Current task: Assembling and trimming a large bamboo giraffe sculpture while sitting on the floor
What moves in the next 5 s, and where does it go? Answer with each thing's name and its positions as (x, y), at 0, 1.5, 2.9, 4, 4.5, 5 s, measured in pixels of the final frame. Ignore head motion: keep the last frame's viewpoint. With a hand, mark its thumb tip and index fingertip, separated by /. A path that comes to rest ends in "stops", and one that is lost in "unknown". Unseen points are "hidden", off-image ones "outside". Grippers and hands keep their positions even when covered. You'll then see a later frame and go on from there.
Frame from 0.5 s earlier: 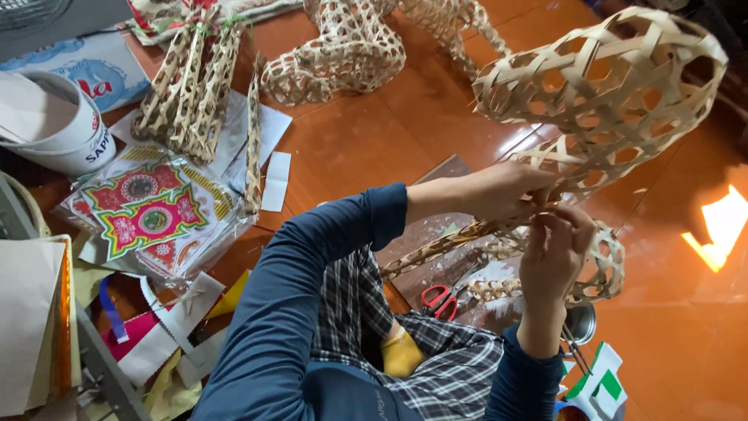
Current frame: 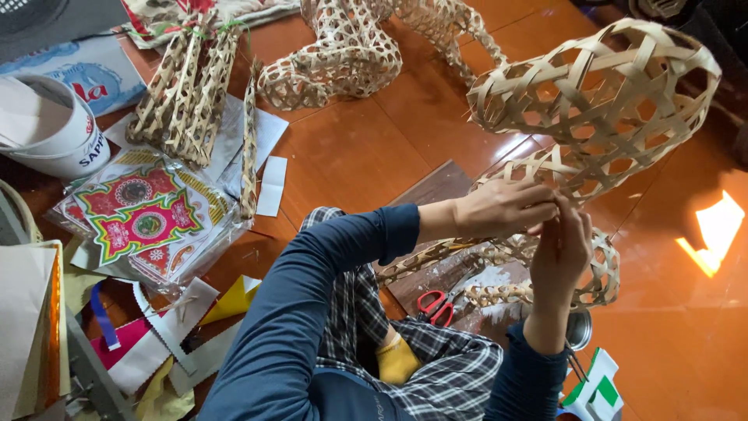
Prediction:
large woven bamboo giraffe frame: (561, 187) (551, 177) (566, 179) (568, 182) (564, 192) (556, 211)
left hand: (546, 212)/(549, 210) (549, 202)/(547, 195) (548, 210)/(552, 204) (561, 212)/(575, 206) (545, 219)/(557, 210) (470, 238)/(471, 213)
right hand: (548, 210)/(552, 192) (548, 206)/(565, 211) (552, 228)/(552, 231) (572, 206)/(577, 196) (565, 216)/(570, 214) (577, 223)/(587, 215)

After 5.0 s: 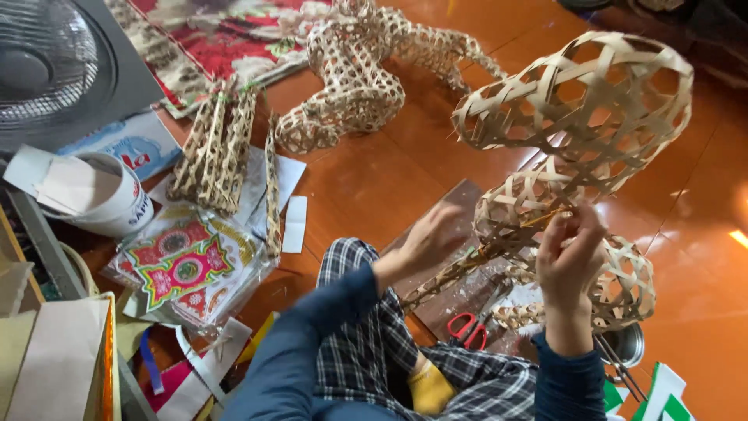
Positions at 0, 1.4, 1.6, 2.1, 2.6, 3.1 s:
large woven bamboo giraffe frame: (549, 205) (449, 187) (448, 193) (445, 199) (445, 193) (443, 187)
single narrow woven bamboo leg tube: (272, 189) (272, 189) (272, 189) (272, 189) (272, 189) (232, 162)
left hand: (469, 240)/(466, 216) (409, 251)/(413, 246) (320, 235)/(320, 221) (229, 219)/(210, 207) (265, 218)/(258, 215) (274, 240)/(268, 231)
right hand: (566, 213)/(574, 204) (451, 305)/(463, 291) (471, 309)/(454, 298) (469, 316)/(454, 310) (461, 311)/(450, 303) (465, 303)/(463, 293)

